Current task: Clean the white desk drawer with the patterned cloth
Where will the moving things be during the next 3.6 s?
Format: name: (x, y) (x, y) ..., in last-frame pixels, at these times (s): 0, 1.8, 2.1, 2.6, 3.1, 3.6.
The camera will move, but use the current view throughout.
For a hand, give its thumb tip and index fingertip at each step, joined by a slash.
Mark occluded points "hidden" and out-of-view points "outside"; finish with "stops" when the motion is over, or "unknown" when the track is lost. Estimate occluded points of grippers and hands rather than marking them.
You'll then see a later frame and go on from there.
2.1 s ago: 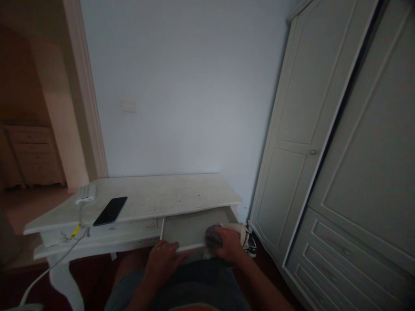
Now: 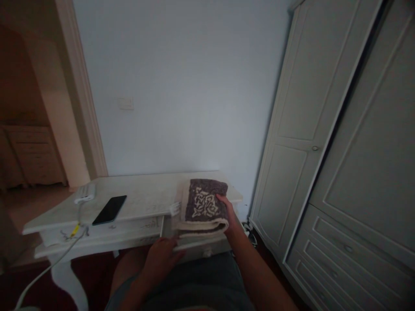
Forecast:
white desk drawer: (196, 238) (196, 238) (200, 230) (203, 234) stops
left hand: (182, 250)/(180, 244) (171, 226)/(161, 222) (168, 234)/(159, 221) unknown

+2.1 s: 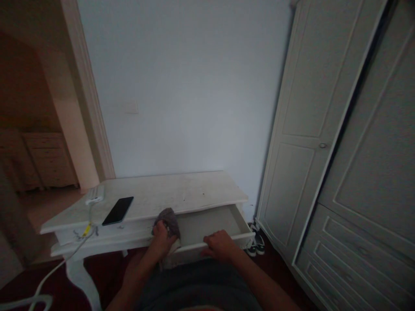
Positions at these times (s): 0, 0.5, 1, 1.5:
right hand: (201, 257)/(207, 248) (201, 269)/(209, 259) stops

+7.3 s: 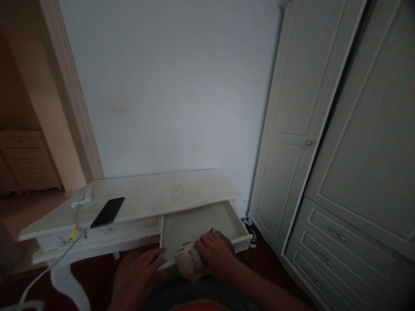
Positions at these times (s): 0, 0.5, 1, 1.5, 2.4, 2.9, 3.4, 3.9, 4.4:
brown and cream patterned cloth: (198, 256) (228, 246) (239, 222) (240, 225) (244, 229) (193, 238) (207, 234) (235, 231) (192, 240)
white desk drawer: (201, 232) (201, 232) (201, 232) (201, 232) (201, 232) (201, 232) (201, 232) (201, 232) (198, 223)
right hand: (197, 273)/(196, 247) (232, 253)/(229, 235) (235, 224)/(238, 216) unknown

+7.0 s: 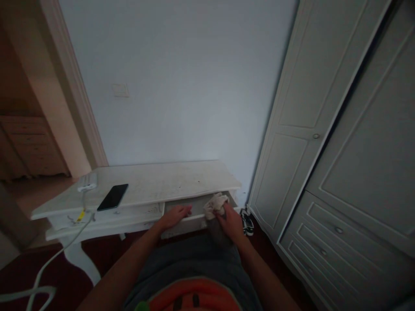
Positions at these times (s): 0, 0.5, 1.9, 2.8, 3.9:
brown and cream patterned cloth: (217, 214) (186, 214) (210, 178) stops
white desk drawer: (199, 212) (199, 212) (197, 209) (197, 204) (196, 203)
left hand: (192, 204)/(191, 216) (187, 199)/(190, 210) (192, 211)/(190, 198) (189, 200)/(189, 191) (181, 199)/(179, 191)
right hand: (217, 211)/(218, 203) (185, 211)/(188, 207) (210, 196)/(208, 175) (201, 188)/(202, 177) (211, 196)/(207, 190)

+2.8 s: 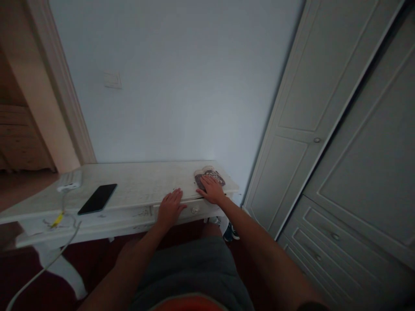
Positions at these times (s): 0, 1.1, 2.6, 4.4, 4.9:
brown and cream patterned cloth: (209, 178) (209, 178) (210, 173) (230, 208) (246, 202)
white desk drawer: (191, 207) (191, 206) (191, 206) (189, 210) (192, 223)
left hand: (184, 203)/(183, 192) (174, 202)/(173, 193) (183, 200)/(180, 192) (198, 208)/(196, 218) (204, 233)/(200, 249)
right hand: (197, 190)/(198, 179) (207, 199)/(203, 193) (213, 168)/(212, 166) (235, 212)/(238, 206) (240, 221)/(237, 207)

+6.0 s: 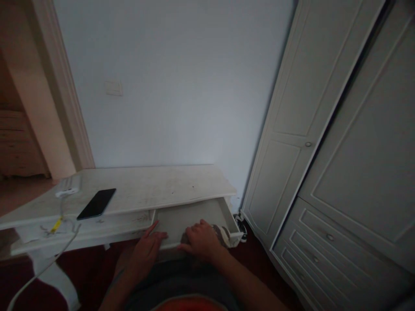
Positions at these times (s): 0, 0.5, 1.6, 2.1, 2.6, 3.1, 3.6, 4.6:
brown and cream patterned cloth: (207, 235) (216, 234) (221, 230) (177, 240) (217, 234) (193, 241) (223, 235) (190, 232)
left hand: (163, 237)/(169, 238) (165, 239)/(164, 249) (170, 254)/(165, 255) (169, 251)/(163, 252) (171, 252)/(163, 255) (174, 248)/(178, 248) (181, 253)/(179, 249) (179, 238)/(174, 236)
right hand: (176, 248)/(189, 236) (205, 256)/(209, 233) (209, 216)/(214, 218) (166, 236)/(170, 235) (213, 222)/(218, 229) (185, 247)/(184, 251) (221, 228)/(220, 235) (188, 228)/(190, 232)

